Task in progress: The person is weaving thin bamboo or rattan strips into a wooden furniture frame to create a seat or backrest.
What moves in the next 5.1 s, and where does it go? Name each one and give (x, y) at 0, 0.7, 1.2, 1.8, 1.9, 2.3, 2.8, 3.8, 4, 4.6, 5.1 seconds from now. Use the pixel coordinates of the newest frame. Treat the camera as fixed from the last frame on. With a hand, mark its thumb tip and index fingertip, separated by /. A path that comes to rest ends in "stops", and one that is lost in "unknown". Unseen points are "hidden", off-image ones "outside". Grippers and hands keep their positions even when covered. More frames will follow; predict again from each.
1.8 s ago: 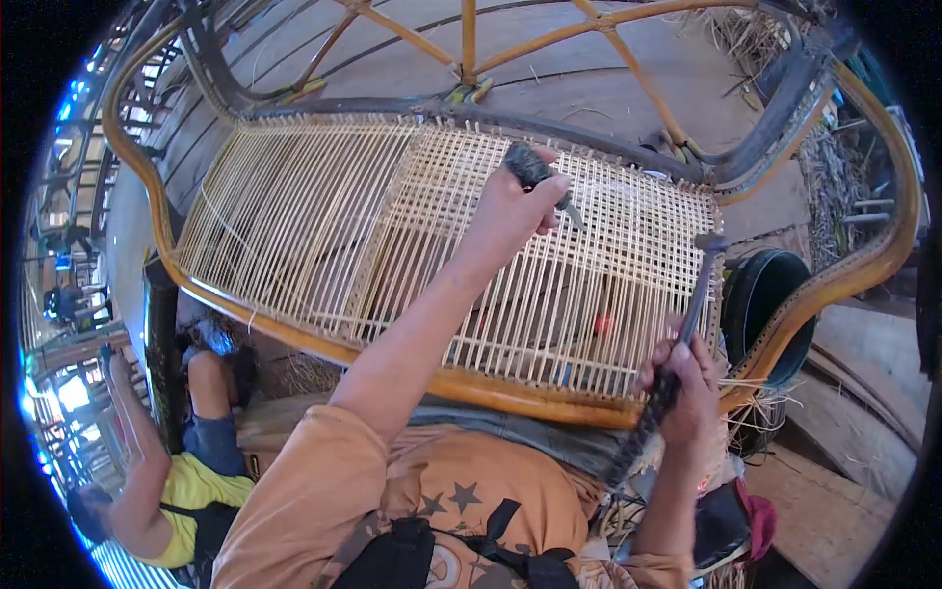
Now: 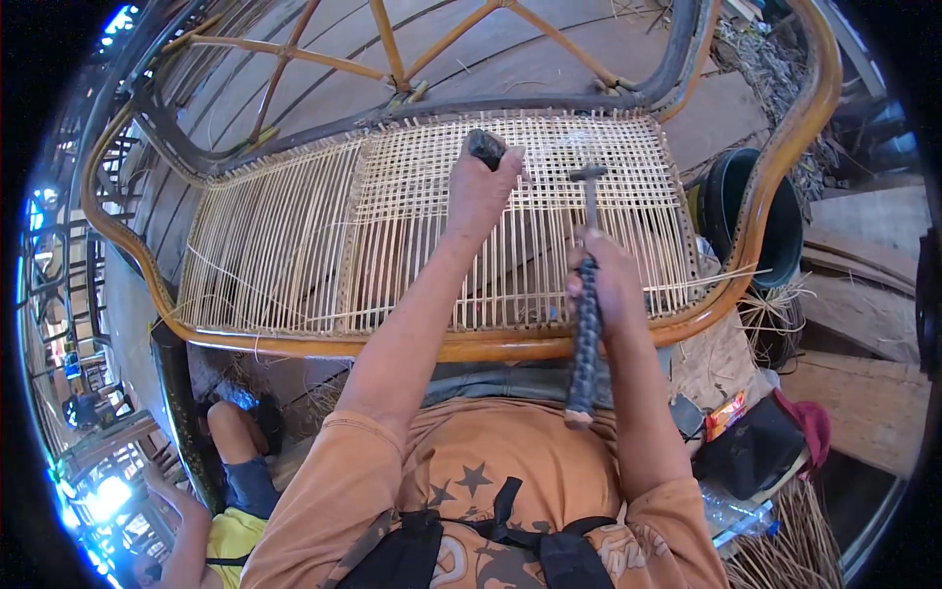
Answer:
hammer with black wrapped handle: (587, 287) (623, 296) (624, 294) (672, 283) (668, 275) (652, 268) (644, 254) (654, 261) (657, 250) (636, 260) (693, 270)
metal awl with dark wrapped handle: (493, 155) (533, 158) (515, 164) (513, 161) (521, 170) (493, 158) (514, 161) (528, 152) (541, 160) (503, 160) (572, 153)
left hand: (522, 154)/(505, 155) (558, 159)/(543, 159) (535, 158)/(525, 161) (535, 164)/(525, 159) (536, 171)/(528, 160) (517, 146)/(511, 153) (546, 148)/(537, 159) (555, 135)/(550, 149) (567, 144)/(560, 157) (531, 142)/(527, 159) (598, 139)/(590, 150)
right hand: (591, 232)/(578, 236) (627, 242)/(612, 244) (625, 245)/(607, 242) (654, 285)/(651, 260) (667, 292)/(658, 265) (637, 278)/(641, 271) (622, 270)/(626, 262) (631, 275)/(635, 267) (636, 265)/(639, 256) (612, 267)/(618, 259) (672, 277)/(680, 271)

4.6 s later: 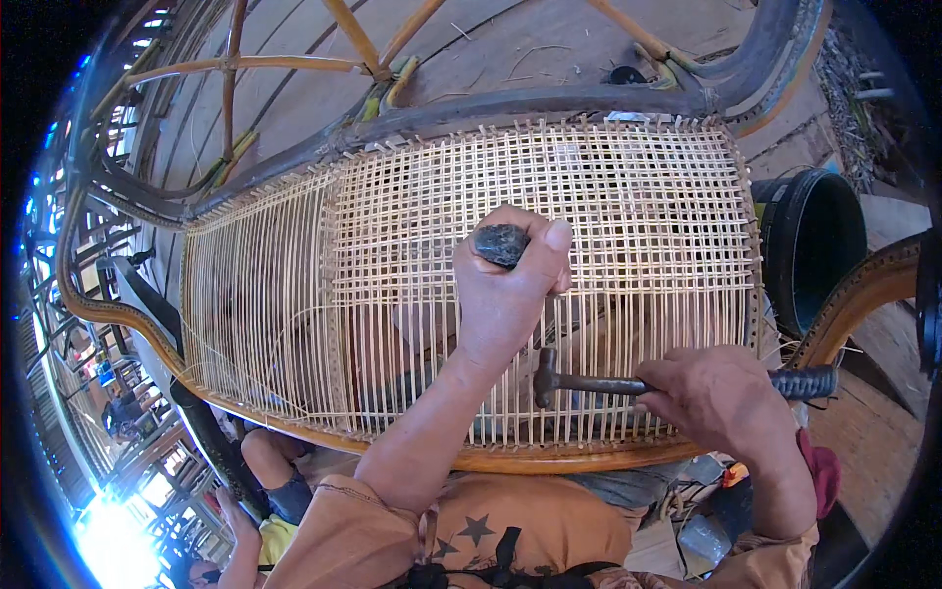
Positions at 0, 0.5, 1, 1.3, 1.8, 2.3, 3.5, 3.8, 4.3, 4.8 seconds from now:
hammer with black wrapped handle: (683, 386) (747, 399) (735, 372) (660, 410) (572, 432) (615, 388) (467, 410) (462, 411) (471, 396) (456, 385)
metal awl with dark wrapped handle: (511, 255) (622, 246) (609, 249) (300, 297) (306, 319) (434, 264) (332, 268) (353, 265) (297, 259) (351, 240)
left hand: (555, 222)/(548, 246) (666, 221)/(650, 240) (648, 228)/(636, 241) (315, 264)/(316, 272) (314, 291)/(318, 297) (476, 238)/(466, 252) (354, 286)/(344, 254) (372, 288)/(365, 254) (315, 258)/(313, 243) (372, 247)/(360, 234)
right hand: (651, 394)/(662, 376) (719, 407)/(731, 395) (713, 388)/(728, 370) (635, 422)/(645, 400) (538, 441)/(558, 426) (578, 398)/(597, 385) (455, 363)/(449, 357) (450, 359)/(440, 359) (450, 341)/(447, 345) (432, 333)/(431, 339)

